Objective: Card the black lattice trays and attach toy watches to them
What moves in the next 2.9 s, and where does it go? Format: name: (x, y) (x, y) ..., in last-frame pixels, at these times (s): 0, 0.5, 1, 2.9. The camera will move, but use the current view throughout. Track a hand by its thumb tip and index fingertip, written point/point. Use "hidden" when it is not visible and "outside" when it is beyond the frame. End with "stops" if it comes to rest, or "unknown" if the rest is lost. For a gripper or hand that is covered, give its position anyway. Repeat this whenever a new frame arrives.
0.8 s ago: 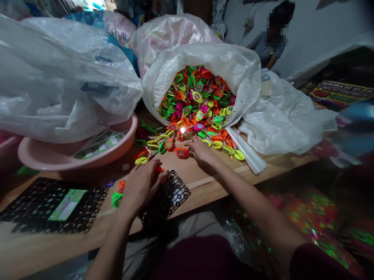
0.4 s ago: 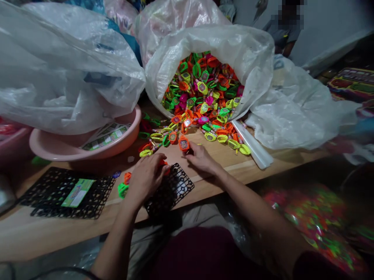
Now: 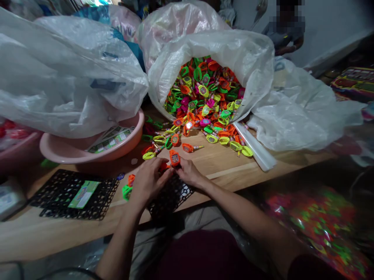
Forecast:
orange toy watch: (188, 148) (187, 146) (183, 154) (175, 163)
yellow toy watch: (212, 139) (212, 139) (212, 139) (181, 151)
left hand: (173, 168)/(169, 162) (172, 167)/(170, 151) (173, 168)/(171, 156) (177, 164)/(173, 158)
right hand: (176, 169)/(171, 166) (188, 150)/(183, 148) (181, 166)/(180, 164) (178, 163)/(177, 161)

